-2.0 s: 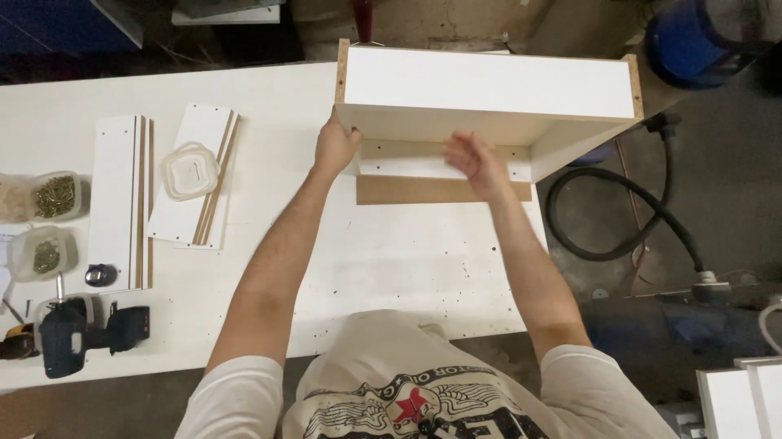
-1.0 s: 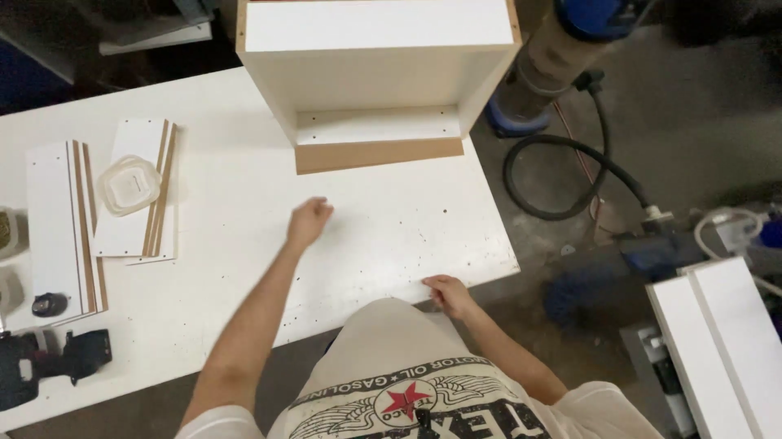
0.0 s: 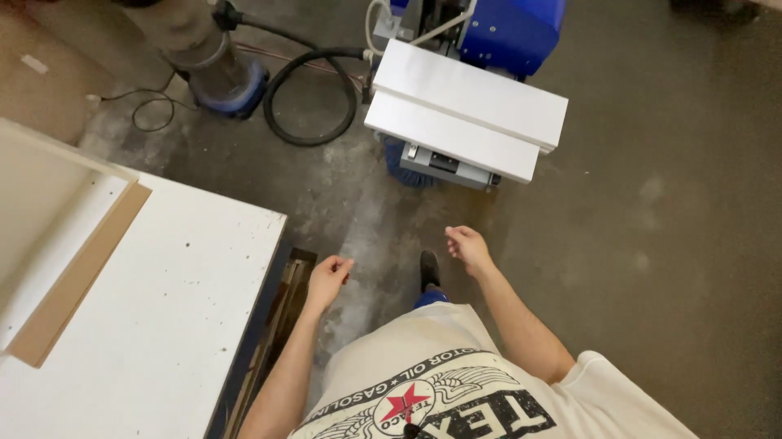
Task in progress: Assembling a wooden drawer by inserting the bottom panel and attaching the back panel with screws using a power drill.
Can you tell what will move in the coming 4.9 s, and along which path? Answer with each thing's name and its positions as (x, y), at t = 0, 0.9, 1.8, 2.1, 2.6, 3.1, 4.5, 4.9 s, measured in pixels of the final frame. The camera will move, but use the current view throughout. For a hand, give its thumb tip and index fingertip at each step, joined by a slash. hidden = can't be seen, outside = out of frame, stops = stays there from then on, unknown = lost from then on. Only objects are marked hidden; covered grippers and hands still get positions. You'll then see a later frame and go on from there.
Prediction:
long white drawer front panel: (472, 94) (472, 94) (461, 102) (464, 101) (447, 90) (329, 183) outside outside
left hand: (351, 263)/(350, 270) (366, 248)/(365, 257) (375, 84)/(367, 83) (375, 81)/(368, 82) (366, 85)/(336, 78) (194, 275)/(171, 277) outside outside
right hand: (448, 229)/(447, 234) (407, 184)/(413, 189) (538, 112)/(552, 120) (544, 108)/(558, 115) (548, 86)/(564, 70) (443, 55)/(442, 38) outside (21, 374)/(71, 350)

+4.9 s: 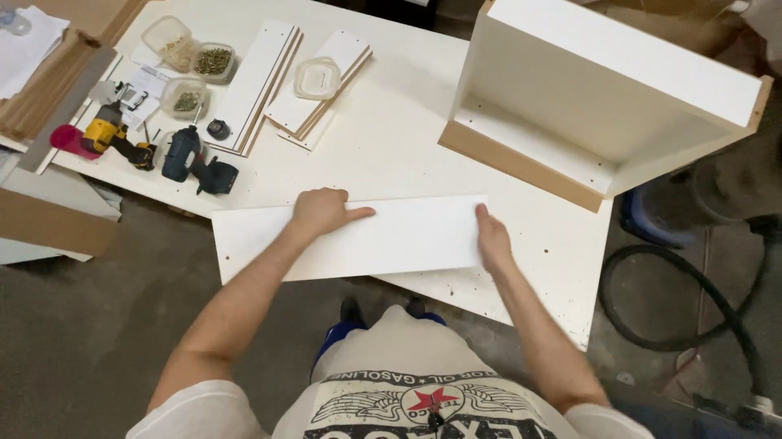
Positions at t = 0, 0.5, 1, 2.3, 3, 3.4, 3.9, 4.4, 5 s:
long white drawer front panel: (354, 237) (402, 218) (407, 214) (403, 211) (408, 216) stops
dark blue cordless drill: (193, 161) (193, 161) (193, 161) (193, 161) (193, 161) (197, 156) (201, 151) (224, 142) (236, 127)
left hand: (374, 214)/(346, 209) (321, 161)/(302, 141) (335, 180)/(319, 171) (393, 237)/(386, 240) (247, 200)/(250, 204) (156, 155)/(159, 159) (174, 152)/(165, 135) (209, 144)/(200, 127) (212, 120)/(215, 120)
right hand: (479, 204)/(479, 215) (525, 253)/(514, 273) (494, 226)/(506, 236) (481, 220)/(484, 225) (317, 227)/(324, 232) (254, 220)/(266, 223) (261, 221)/(267, 221) (263, 216)/(266, 217) (258, 211)/(264, 212)

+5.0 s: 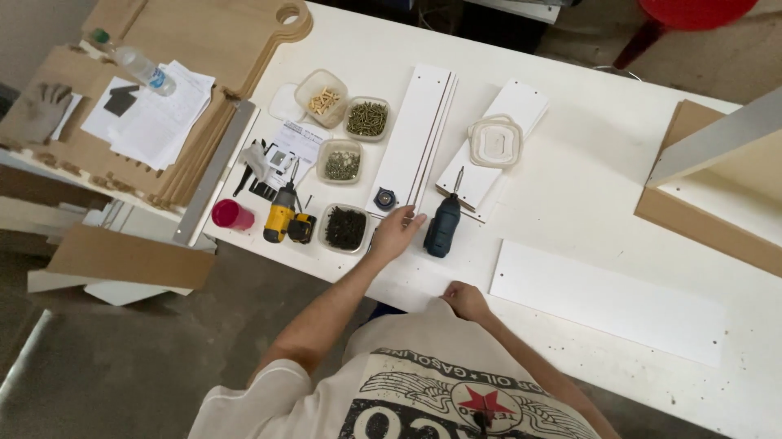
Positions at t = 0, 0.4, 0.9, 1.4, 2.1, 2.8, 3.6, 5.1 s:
pair of brass screws: hidden hidden hidden (377, 114) (388, 155) (399, 179) hidden hidden
left hand: (423, 216)/(412, 208) (365, 125)/(362, 125) (367, 122)/(365, 120) (373, 110)/(374, 105) (376, 153)/(383, 148) (369, 122)/(367, 123) (415, 152)/(418, 142) (326, 94)/(328, 98)
right hand: (443, 300)/(447, 300) (435, 290)/(440, 292) (431, 283)/(441, 291) (410, 211)/(403, 209) (399, 146)/(383, 145) (408, 157)/(395, 162) (479, 153)/(467, 172) (466, 242)/(477, 240)

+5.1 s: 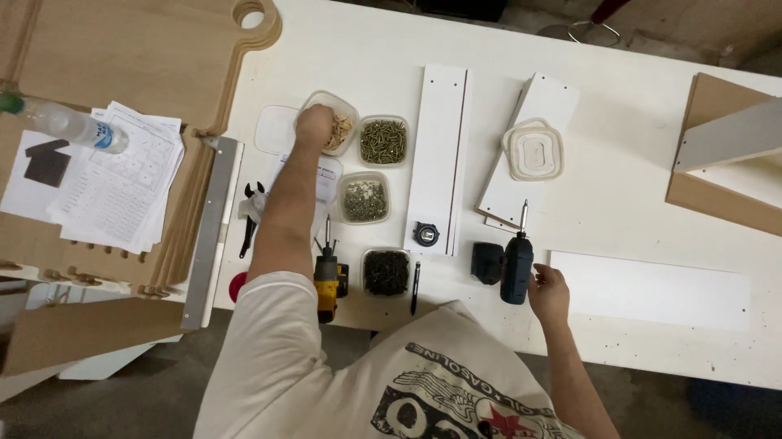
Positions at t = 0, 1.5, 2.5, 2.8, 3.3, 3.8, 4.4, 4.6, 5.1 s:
long white drawer front panel: (650, 290) (650, 290) (650, 292) (651, 291) (656, 295) (689, 316) (656, 297) (652, 292) (643, 288)
small wooden dowel: hidden (610, 318) (549, 291) (547, 288) (560, 297) (562, 294) stops
small wooden dowel: hidden (660, 368) hidden hidden hidden hidden outside outside outside
left hand: (326, 120)/(327, 123) (572, 324)/(578, 319) (550, 298)/(541, 282) (553, 300)/(543, 284) (555, 302)/(548, 286) (592, 347)/(580, 310) (698, 331)/(684, 303) (682, 318)/(664, 291) (666, 311)/(651, 286)
right hand: (528, 273)/(536, 268) (615, 310)/(609, 304) (554, 290)/(556, 290) (550, 285)/(554, 284) (562, 295)/(563, 291) (589, 323)/(580, 316) (747, 328)/(740, 320) (774, 319)/(766, 312) (757, 314)/(751, 311)

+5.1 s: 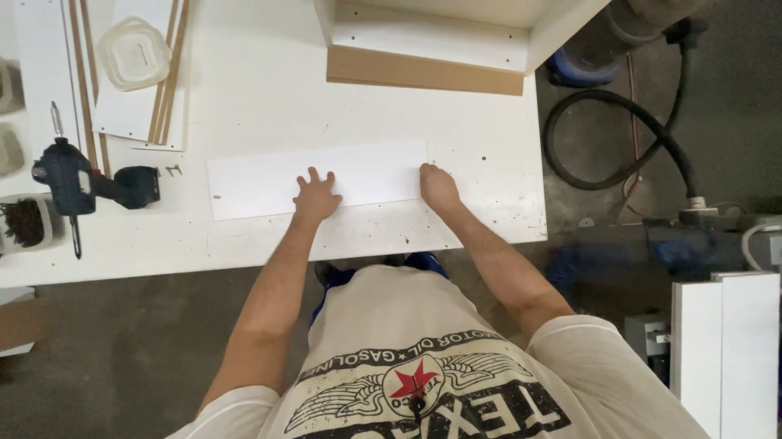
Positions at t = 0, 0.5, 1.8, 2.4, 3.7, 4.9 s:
white wooden drawer box: (440, 27) (440, 27) (440, 27) (440, 27) outside (326, 91)
long white drawer front panel: (318, 179) (315, 180) (323, 178) (318, 176) (322, 176) (315, 207)
left hand: (339, 197)/(331, 176) (337, 199)/(328, 175) (217, 195)/(220, 199) (217, 193)/(214, 193) (256, 209)/(218, 206) (209, 196)/(209, 185)
right hand: (424, 178)/(425, 177) (424, 178)/(424, 179) (423, 173)/(429, 169) (422, 171)/(428, 166) outside (285, 65)/(281, 58)

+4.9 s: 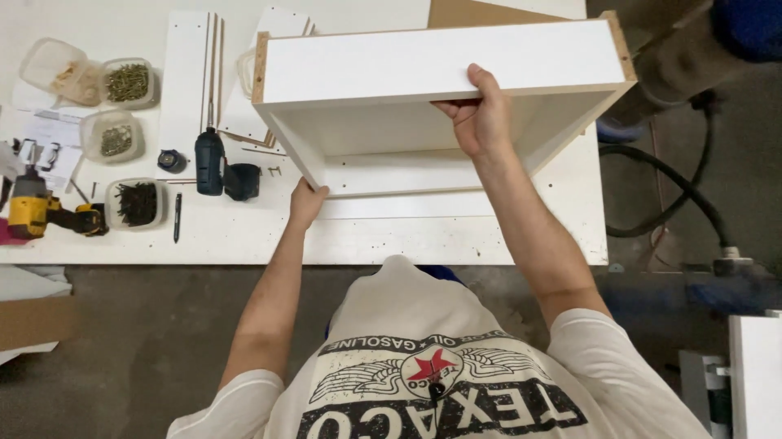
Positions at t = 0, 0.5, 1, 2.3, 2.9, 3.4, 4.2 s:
white wooden drawer box: (428, 112) (410, 123) (410, 128) (413, 134) stops
left hand: (326, 188)/(320, 181) (310, 190)/(312, 192) (312, 197)/(305, 188) (316, 196)/(309, 197) stops
right hand: (473, 69)/(462, 66) (456, 86)/(444, 86) (459, 87)/(441, 91) (500, 187)/(512, 200) (502, 192)/(511, 204) (500, 186)/(509, 202) (498, 186)/(509, 199)

